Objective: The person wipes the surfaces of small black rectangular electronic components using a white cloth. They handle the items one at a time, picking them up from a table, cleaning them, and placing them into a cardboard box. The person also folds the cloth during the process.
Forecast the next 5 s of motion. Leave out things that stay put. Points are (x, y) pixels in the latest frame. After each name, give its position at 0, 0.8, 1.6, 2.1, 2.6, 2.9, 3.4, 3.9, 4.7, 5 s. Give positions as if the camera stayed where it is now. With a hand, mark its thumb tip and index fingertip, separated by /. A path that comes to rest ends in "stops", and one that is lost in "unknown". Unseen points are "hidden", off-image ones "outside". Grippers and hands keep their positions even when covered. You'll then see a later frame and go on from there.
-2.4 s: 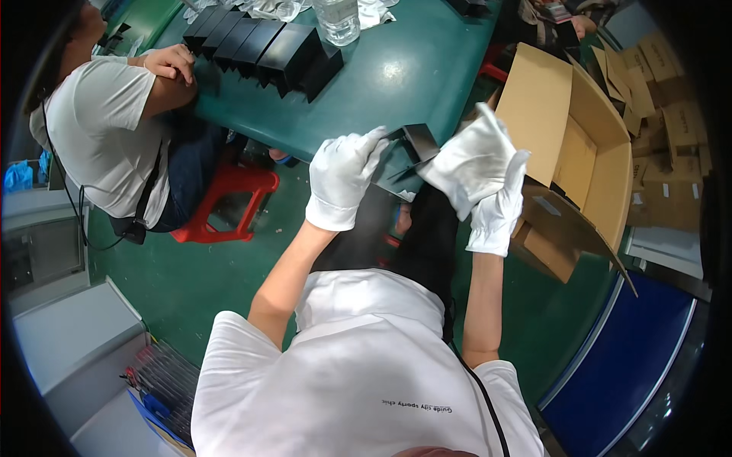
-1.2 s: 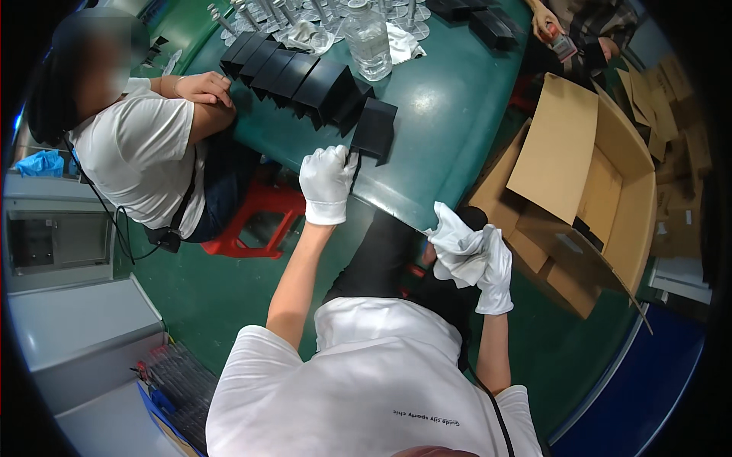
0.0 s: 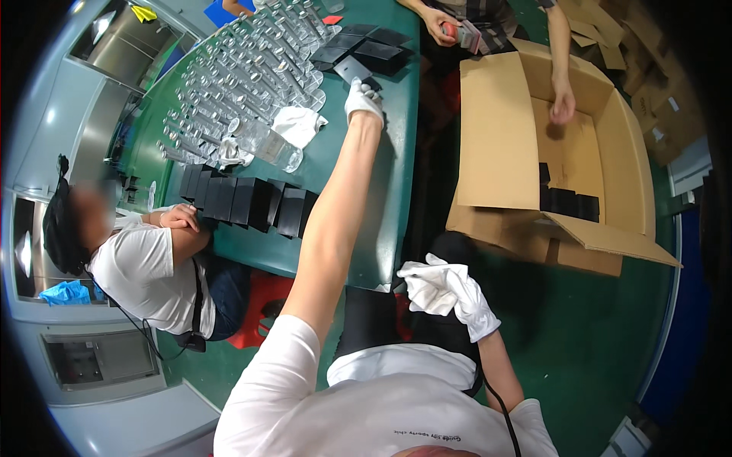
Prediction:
white cloth: (430, 286) (342, 208) (416, 247) (375, 229) (411, 247) (347, 219) (384, 291) (346, 240) (434, 257) (358, 222)
black rectangular component: (355, 73) hidden (388, 252) (362, 259) (362, 250) (349, 254) (351, 248) (347, 263) (350, 239) (350, 246)
left hand: (352, 75)/(358, 82) (332, 237)/(343, 221) (402, 277)/(399, 267) (389, 277)/(384, 260) (379, 262)/(377, 247) (367, 270)/(360, 256) (353, 276)/(349, 262) (354, 272)/(356, 265) (357, 262)/(354, 248) (363, 268)/(366, 264)
right hand: (450, 278)/(434, 267) (341, 230)/(330, 209) (435, 221)/(414, 213) (366, 268)/(361, 243) (438, 233)/(430, 223) (348, 249)/(338, 228) (403, 256)/(391, 238) (364, 267)/(350, 252) (463, 253)/(446, 246) (379, 252)/(365, 231)

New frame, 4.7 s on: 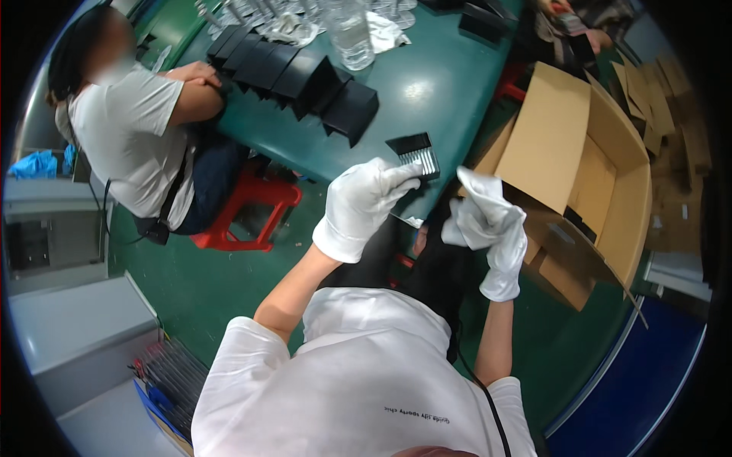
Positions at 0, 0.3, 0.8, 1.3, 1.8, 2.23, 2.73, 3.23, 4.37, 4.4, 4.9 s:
white cloth: (478, 210) (435, 143) (473, 217) (457, 234) (459, 244) (444, 232) (418, 103) (424, 176) (450, 146) (452, 144) (465, 185)
black rectangular component: (414, 158) (411, 165) (336, 86) (328, 93) stops
black rectangular component: hidden hidden (486, 19) (486, 19) (471, 35) (452, 72) (411, 145) (425, 124) (410, 183) (408, 182) (402, 171)
left hand: (407, 184)/(413, 169) (412, 193)/(417, 190) (336, 118)/(329, 97) (362, 162)/(360, 146) (480, 57)/(440, 13) (445, 80)/(430, 43) (401, 169)/(413, 155) (432, 161)/(440, 138) (426, 201)/(425, 191) (427, 202)/(427, 186) (416, 198)/(410, 184)
right hand: (511, 217)/(489, 205) (441, 182)/(441, 156) (500, 206)/(481, 221) (475, 234)/(467, 237) (491, 227)/(471, 219) (488, 225)/(470, 213) (422, 118)/(418, 91) (423, 196)/(414, 173) (426, 173)/(431, 146) (418, 178)/(422, 150) (484, 181)/(487, 159)

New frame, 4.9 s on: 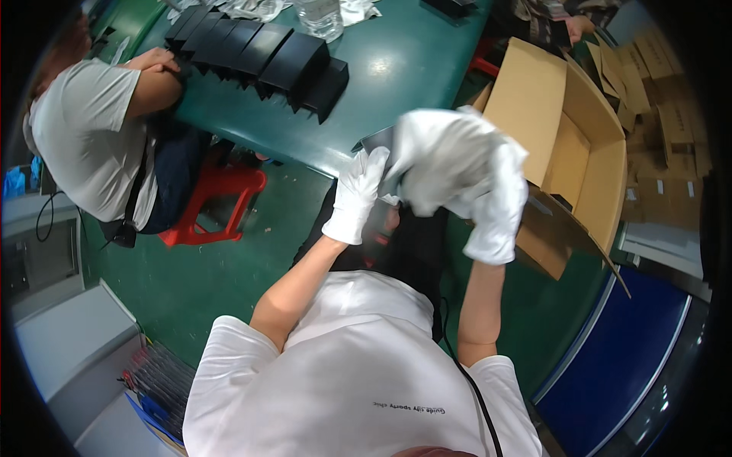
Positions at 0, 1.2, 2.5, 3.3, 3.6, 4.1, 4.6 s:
white cloth: (446, 160) (468, 109) (401, 235) (401, 222) (432, 207) (456, 182) (439, 186)
black rectangular component: (377, 146) (396, 146) (348, 83) (349, 99) stops
left hand: (392, 174)/(385, 160) (393, 177)/(397, 162) (348, 130)/(346, 111) (334, 144)/(331, 132) (355, 160)/(363, 157) (442, 232)/(437, 201) (419, 171)/(413, 169)
right hand: (466, 156)/(469, 133) (449, 144)/(445, 123) (435, 235)/(415, 226) (420, 218)/(406, 205) (507, 187)/(454, 161) (519, 184)/(466, 149) (493, 181)/(455, 155)

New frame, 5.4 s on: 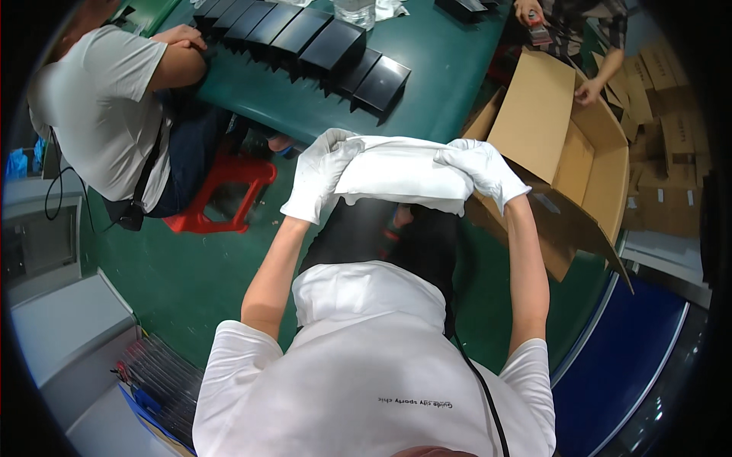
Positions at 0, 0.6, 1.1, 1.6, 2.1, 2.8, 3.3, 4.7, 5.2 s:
white cloth: (400, 174) (397, 141) (396, 143) (408, 145) (408, 145) (405, 150) (409, 155) (400, 115) (407, 116)
black rectangular component: (382, 86) (382, 86) (382, 86) (382, 86) (377, 92) outside (189, 0) stops
left hand: (361, 142)/(359, 142) (324, 156)/(326, 150) (361, 141)/(355, 131) (385, 143)/(385, 130) (395, 123)/(377, 117) (238, 40)/(242, 46) (184, 13)/(186, 14) (331, 125)/(329, 104) (370, 150)/(363, 141)
right hand: (441, 155)/(442, 161) (470, 139)/(469, 126) (432, 118)/(430, 108) (434, 120)/(433, 111) (438, 117)/(437, 107) (441, 121)/(439, 110) (442, 121)/(443, 113) (458, 73)/(454, 55) (458, 96)/(457, 88)

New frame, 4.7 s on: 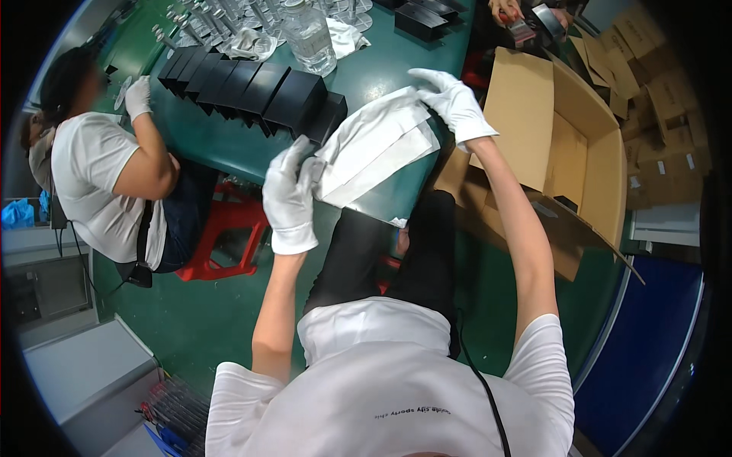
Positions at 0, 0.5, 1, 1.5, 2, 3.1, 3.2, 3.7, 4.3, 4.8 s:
white cloth: (373, 144) (381, 144) (379, 146) (380, 145) (384, 139) (360, 156) (359, 154) (342, 133) (324, 118) (311, 118)
left hand: (312, 163)/(308, 144) (350, 180)/(343, 172) (346, 170)/(335, 166) (344, 169)/(336, 165) (364, 163)/(335, 167) (300, 150)/(302, 135) (299, 146)/(298, 133) (309, 176)/(306, 166) (313, 156)/(296, 158) (256, 108)/(251, 105)
right hand: (421, 94)/(414, 78) (427, 115)/(425, 108) (417, 94)/(414, 90) (419, 100)/(417, 94) (413, 74)/(409, 70) (413, 111)/(409, 108) (413, 105)/(408, 100) (380, 89)/(377, 82) (340, 63)/(336, 62) (371, 70)/(365, 67)

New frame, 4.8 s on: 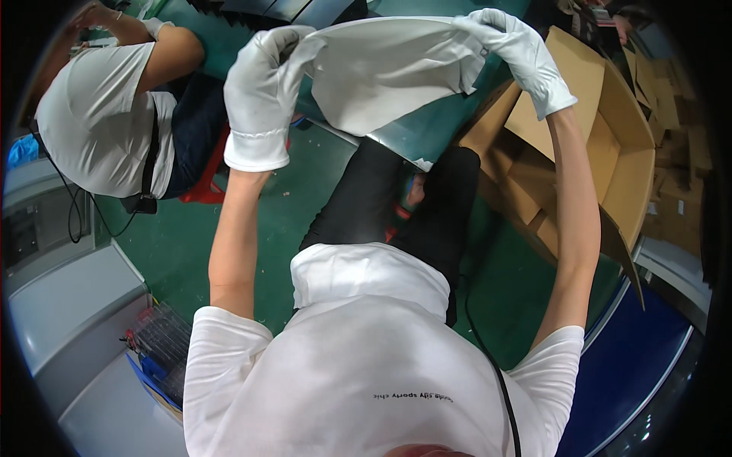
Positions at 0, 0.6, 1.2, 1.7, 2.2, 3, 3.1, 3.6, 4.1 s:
white cloth: (391, 69) (434, 77) (402, 142) (403, 90) (411, 108) (456, 107) (482, 103) (508, 148) (528, 162)
left hand: (322, 41)/(313, 35) (290, 31)/(306, 8) (301, 69)/(311, 62) (335, 61)/(346, 46) (353, 139)/(361, 122) (436, 98)/(425, 89) (495, 129)/(495, 124) (540, 204)/(563, 195) (542, 218)/(567, 207)
right hand: (474, 33)/(465, 25) (554, 78)/(554, 69) (506, 97)/(500, 85) (471, 27)/(467, 22) (490, 118)/(482, 104) (502, 108)/(472, 92) (521, 117)/(477, 98) unknown

